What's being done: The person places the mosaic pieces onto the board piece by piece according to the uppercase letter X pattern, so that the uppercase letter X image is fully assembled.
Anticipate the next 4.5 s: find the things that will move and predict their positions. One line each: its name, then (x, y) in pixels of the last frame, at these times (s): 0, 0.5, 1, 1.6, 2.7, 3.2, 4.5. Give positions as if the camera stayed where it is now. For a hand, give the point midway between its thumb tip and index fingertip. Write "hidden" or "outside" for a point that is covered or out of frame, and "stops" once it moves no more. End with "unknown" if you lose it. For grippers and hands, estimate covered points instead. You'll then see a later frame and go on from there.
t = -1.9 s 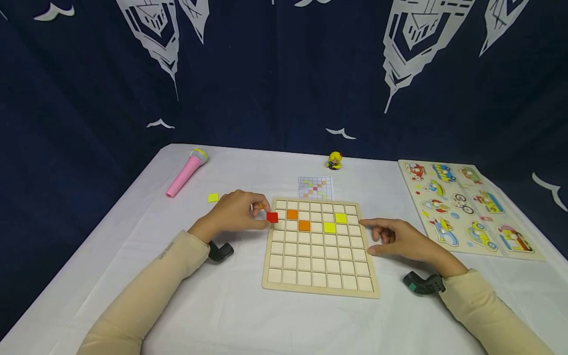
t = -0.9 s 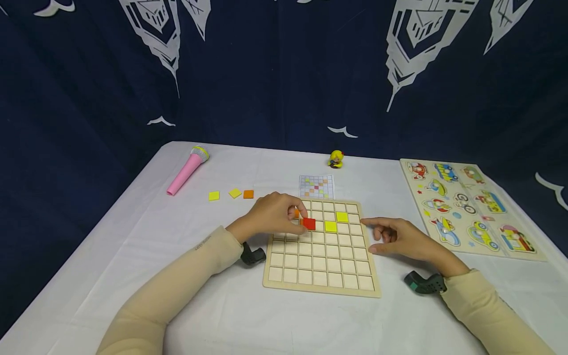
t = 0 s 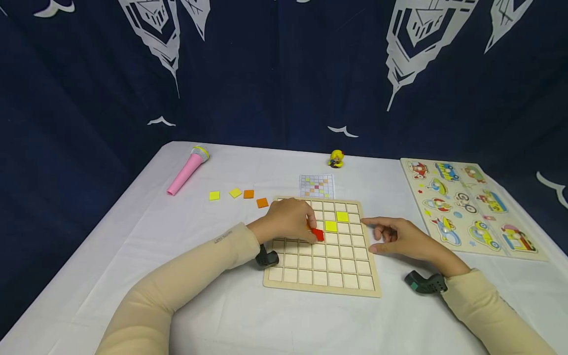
left hand: (320, 236) (321, 238) (320, 238) (310, 228) (270, 205) (267, 206) (270, 215)

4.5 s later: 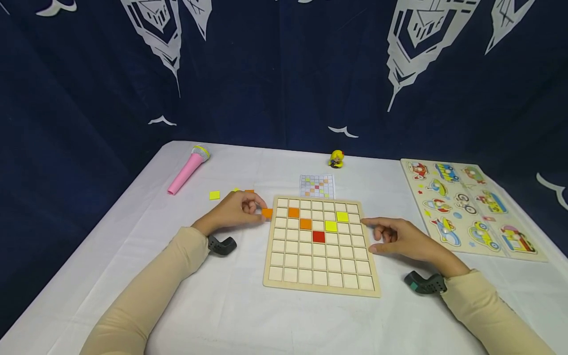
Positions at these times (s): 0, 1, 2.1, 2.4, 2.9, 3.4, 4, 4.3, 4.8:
orange square tile: (267, 213) (293, 236) (305, 247) stops
left hand: (271, 215) (295, 239) (308, 249) (308, 250) (309, 249) (298, 229) (247, 189) (233, 188) (221, 194)

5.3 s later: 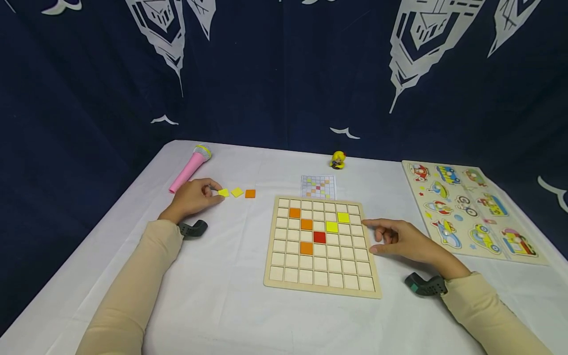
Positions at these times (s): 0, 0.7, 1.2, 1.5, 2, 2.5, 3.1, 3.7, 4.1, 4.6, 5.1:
yellow square tile: (224, 192) (224, 193) (225, 191) (228, 189) (248, 192) (269, 199) (297, 211) (324, 231) (328, 241) (335, 250) (333, 250)
left hand: (226, 195) (227, 195) (229, 193) (232, 191) (251, 194) (272, 202) (300, 213) (327, 232) (332, 242) (337, 250) (337, 250)

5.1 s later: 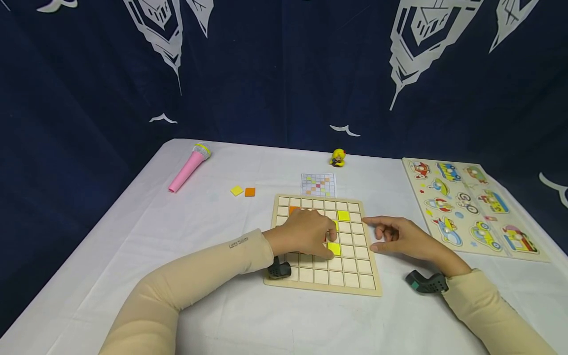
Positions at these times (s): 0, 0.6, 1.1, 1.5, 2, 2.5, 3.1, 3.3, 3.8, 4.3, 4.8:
yellow square tile: (236, 190) (236, 190) (236, 190) (236, 190) (236, 190) (236, 190) (236, 190) (236, 191) (238, 192) (246, 189) (272, 208)
left hand: (338, 249) (333, 244) (331, 238) (315, 222) (271, 197) (249, 188) (239, 188) (240, 189) (240, 193) (249, 193) (273, 211)

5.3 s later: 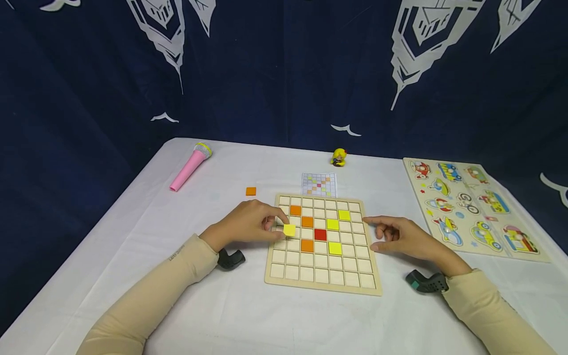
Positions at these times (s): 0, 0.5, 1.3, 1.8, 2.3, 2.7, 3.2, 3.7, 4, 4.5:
yellow square tile: (289, 230) (293, 247) (293, 257) stops
left hand: (290, 232) (294, 249) (293, 258) (294, 257) (294, 254) (284, 213) (255, 184) (253, 191) stops

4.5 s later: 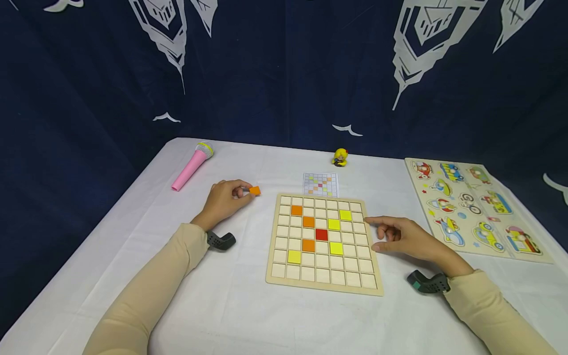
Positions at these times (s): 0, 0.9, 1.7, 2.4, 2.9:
orange square tile: (255, 190) (286, 198) (337, 235) (351, 261) (353, 263)
left hand: (258, 192) (288, 200) (339, 236) (354, 261) (353, 265)

